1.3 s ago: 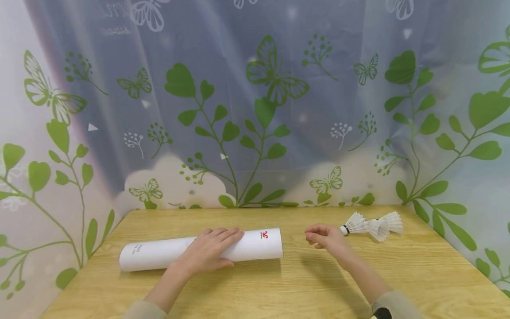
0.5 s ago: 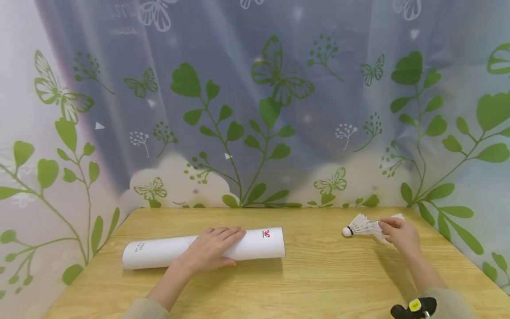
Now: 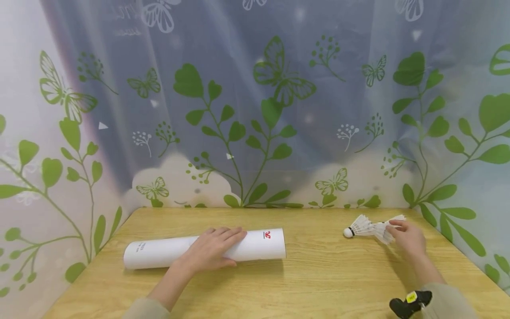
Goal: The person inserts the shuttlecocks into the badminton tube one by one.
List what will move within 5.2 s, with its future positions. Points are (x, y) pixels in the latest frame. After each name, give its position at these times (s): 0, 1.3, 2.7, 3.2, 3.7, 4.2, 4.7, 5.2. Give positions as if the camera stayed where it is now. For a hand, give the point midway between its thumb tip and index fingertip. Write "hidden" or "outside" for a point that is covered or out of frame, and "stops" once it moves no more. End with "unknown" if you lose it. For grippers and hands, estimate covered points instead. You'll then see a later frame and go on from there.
white feather shuttlecock: (382, 231) (388, 225) (316, 231) (299, 238) (292, 240) (292, 240) (290, 242) hidden
right hand: (382, 221) (389, 219) (323, 223) (303, 231) (293, 233) (293, 233) (290, 234) (286, 237)

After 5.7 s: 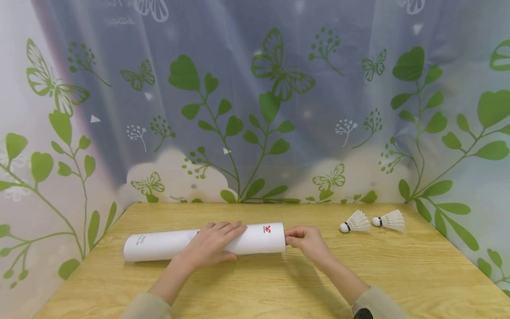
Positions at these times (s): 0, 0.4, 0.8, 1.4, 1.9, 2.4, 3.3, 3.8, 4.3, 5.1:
white feather shuttlecock: (355, 222) (355, 222) (355, 222) (355, 222) (355, 222) (355, 222) (349, 227) (339, 224) (317, 223) (296, 235)
right hand: (283, 233) (287, 232) (306, 230) (343, 224) (364, 218) (362, 217) (354, 221) (345, 219) (323, 217) (296, 231)

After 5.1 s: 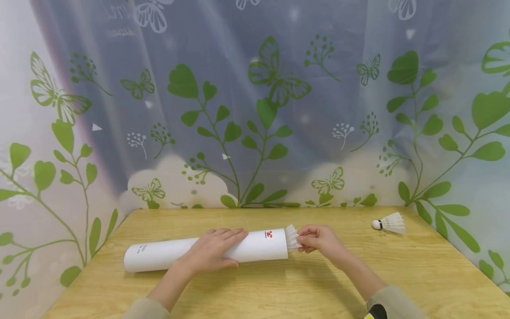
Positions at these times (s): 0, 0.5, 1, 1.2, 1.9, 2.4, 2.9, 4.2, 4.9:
right hand: (295, 234) (291, 235) (285, 236) (284, 237) (283, 239) (293, 237) (320, 232) (396, 221) unknown

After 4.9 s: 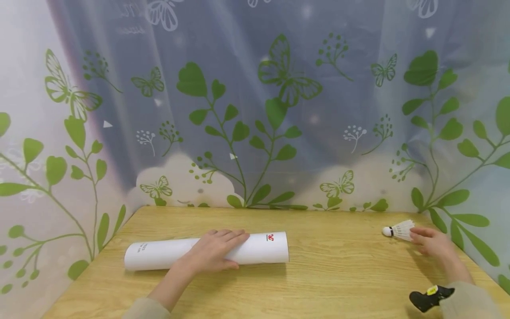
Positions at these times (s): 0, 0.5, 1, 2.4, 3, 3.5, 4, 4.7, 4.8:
white feather shuttlecock: (396, 234) (393, 235) (378, 227) (316, 231) (298, 239) (296, 240) (294, 239) stops

